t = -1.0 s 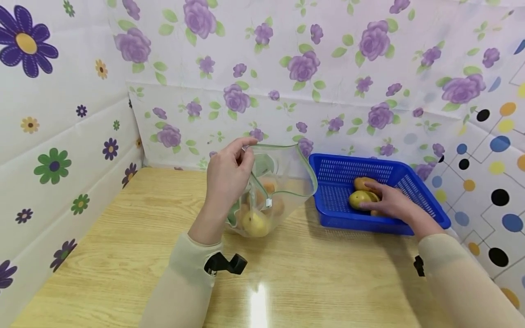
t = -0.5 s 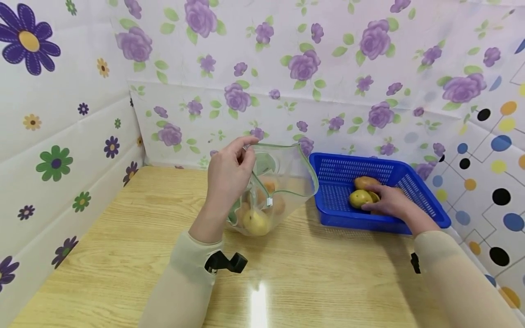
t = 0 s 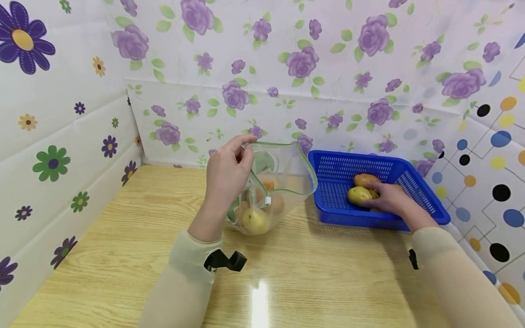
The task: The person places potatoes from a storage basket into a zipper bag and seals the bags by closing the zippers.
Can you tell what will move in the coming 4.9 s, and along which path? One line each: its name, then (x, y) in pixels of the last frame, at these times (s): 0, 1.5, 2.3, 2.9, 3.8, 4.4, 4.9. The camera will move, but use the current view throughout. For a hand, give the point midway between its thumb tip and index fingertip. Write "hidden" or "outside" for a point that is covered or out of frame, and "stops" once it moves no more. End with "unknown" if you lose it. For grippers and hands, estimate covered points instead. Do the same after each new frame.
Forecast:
clear zipper bag with green trim: (270, 186) (270, 187) (270, 187) (270, 187) (269, 189) (267, 191) (267, 199)
yellow potato: (362, 196) (361, 187) (347, 166) (338, 152) (291, 162) (275, 218) (275, 218)
right hand: (357, 191) (355, 184) (345, 166) (336, 153) (291, 163) (285, 166) (306, 164)

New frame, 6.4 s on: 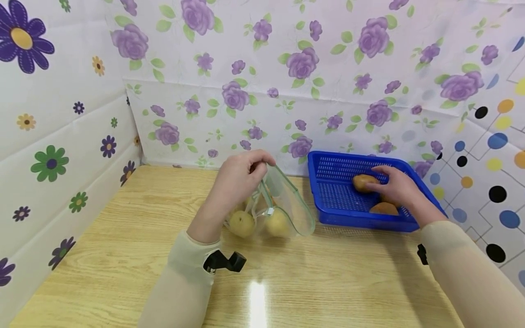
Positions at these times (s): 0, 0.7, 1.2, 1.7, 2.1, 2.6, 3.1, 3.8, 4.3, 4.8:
brown potato: (366, 184) (366, 183) (366, 182) (361, 185) (361, 185) (361, 178) (356, 169) (340, 169) (323, 177) (308, 186)
right hand: (362, 176) (360, 178) (360, 181) (356, 184) (356, 183) (354, 177) (349, 169) (336, 168) (318, 177) (305, 188)

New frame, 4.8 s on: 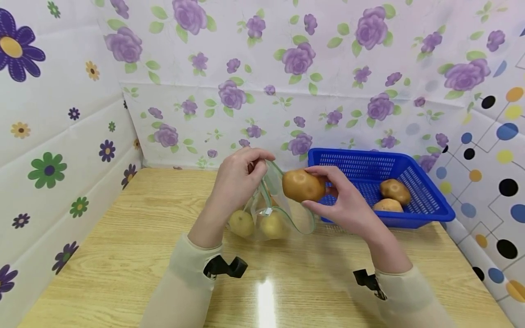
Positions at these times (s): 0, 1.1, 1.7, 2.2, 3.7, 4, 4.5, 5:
clear zipper bag with green trim: (269, 205) (267, 205) (271, 198) (276, 189) stops
yellow potato: (273, 225) (273, 225) (273, 225) (278, 201) (277, 213) stops
brown potato: (304, 186) (280, 203) (275, 202) (269, 183) hidden hidden hidden hidden
right hand: (302, 187) (287, 199) (294, 180) (305, 152) (367, 175) (374, 182) (377, 192) (379, 195)

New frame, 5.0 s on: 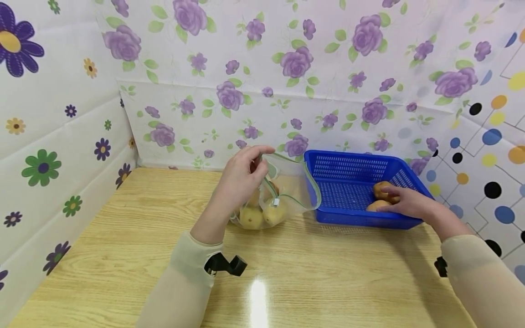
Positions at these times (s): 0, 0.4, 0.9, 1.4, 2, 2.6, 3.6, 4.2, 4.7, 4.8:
light tan potato: (381, 207) (380, 207) (378, 207) (376, 203) (363, 177) (343, 169) (297, 177) (286, 198) stops
right hand: (372, 197) (373, 200) (371, 203) (368, 197) (356, 171) (339, 164) (293, 172) (287, 180) (298, 175) (304, 172)

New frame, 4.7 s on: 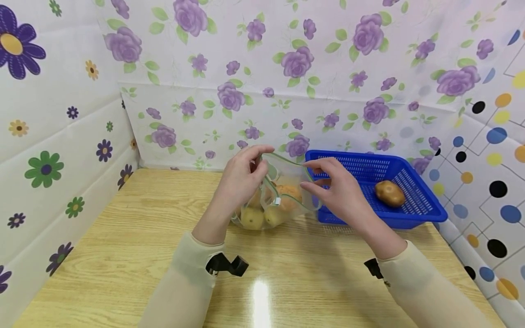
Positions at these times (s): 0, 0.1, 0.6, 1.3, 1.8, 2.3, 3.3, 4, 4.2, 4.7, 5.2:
dark brown potato: (390, 193) (390, 193) (390, 193) (390, 193) (390, 193) (386, 191) (382, 190) (375, 178) (367, 171) (342, 157) (325, 162)
right hand: (300, 175) (305, 172) (333, 165) (362, 167) (371, 174) (374, 179) (374, 186) (366, 174) (359, 167) (338, 154) (323, 160)

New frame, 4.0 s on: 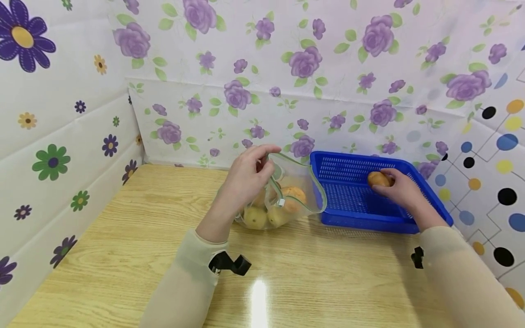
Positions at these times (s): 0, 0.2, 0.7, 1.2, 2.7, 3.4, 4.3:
dark brown potato: (381, 181) (373, 174) (349, 159) (332, 164) (280, 185) stops
right hand: (371, 177) (364, 170) (344, 156) (329, 162) (306, 178) (304, 176) (301, 179)

